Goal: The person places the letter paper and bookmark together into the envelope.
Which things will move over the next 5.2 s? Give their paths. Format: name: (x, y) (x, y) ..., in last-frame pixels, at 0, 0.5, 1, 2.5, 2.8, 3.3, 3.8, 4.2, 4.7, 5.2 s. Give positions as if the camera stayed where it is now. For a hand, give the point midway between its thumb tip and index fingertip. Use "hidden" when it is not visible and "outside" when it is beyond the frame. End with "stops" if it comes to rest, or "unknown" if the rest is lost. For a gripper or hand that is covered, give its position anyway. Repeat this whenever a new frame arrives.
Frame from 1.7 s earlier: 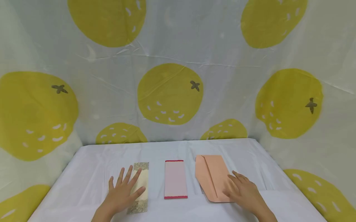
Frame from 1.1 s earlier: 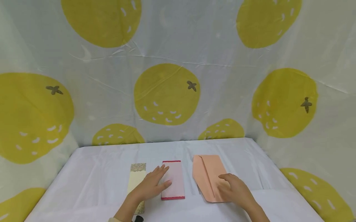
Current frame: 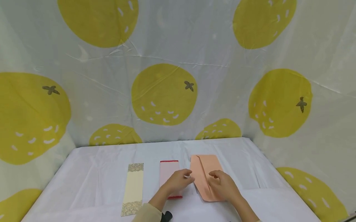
left hand: (197, 177) (196, 175) (196, 177) (195, 174) (194, 174) (192, 175) (192, 175) (194, 175) (196, 173) (189, 172)

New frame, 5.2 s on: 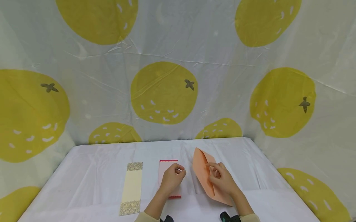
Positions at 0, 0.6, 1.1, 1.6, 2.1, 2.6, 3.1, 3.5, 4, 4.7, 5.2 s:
pink letter paper with red edges: (169, 178) (169, 178) (169, 178) (169, 178) (169, 178) (169, 178) (170, 180) (170, 180) (169, 177) (172, 169) (181, 169)
left hand: (188, 172) (171, 169) (165, 170) (163, 173) (162, 174) (163, 177) (163, 179) (162, 179) (163, 176) (165, 169) (175, 168)

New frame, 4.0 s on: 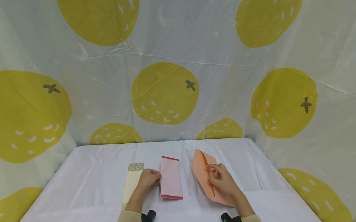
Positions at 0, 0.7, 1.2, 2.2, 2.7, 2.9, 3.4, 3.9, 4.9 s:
pink letter paper with red edges: (171, 178) (174, 169) (182, 169) (195, 170) (198, 171) (200, 171) (203, 171) (205, 174) (207, 176)
left hand: (164, 177) (166, 169) (176, 169) (188, 169) (191, 169) (193, 170) (198, 169) (201, 170) (206, 175)

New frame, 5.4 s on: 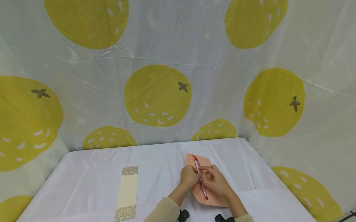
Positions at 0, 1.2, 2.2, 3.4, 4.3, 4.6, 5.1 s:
left hand: (202, 177) (200, 173) (185, 178) (149, 182) (125, 181) (121, 184) (123, 188)

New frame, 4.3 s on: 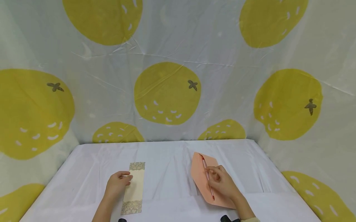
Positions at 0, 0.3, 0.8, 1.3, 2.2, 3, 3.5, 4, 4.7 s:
cream bookmark with patterned ends: (135, 186) (135, 186) (135, 186) (135, 186) (139, 186) (154, 182) (165, 180) (177, 178) (191, 177)
left hand: (133, 176) (129, 179) (130, 183) (132, 186) (134, 181) (149, 178) (159, 176) (172, 173) (186, 172)

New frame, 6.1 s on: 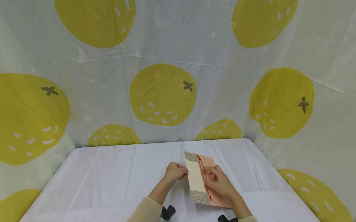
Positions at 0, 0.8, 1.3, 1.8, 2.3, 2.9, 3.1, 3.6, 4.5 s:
cream bookmark with patterned ends: (196, 177) (196, 176) (196, 175) (199, 177) (201, 179) (202, 179) (203, 179) (203, 178) hidden
left hand: (191, 174) (191, 173) (191, 171) (196, 173) (199, 175) (202, 176) (203, 176) (204, 176) (206, 177)

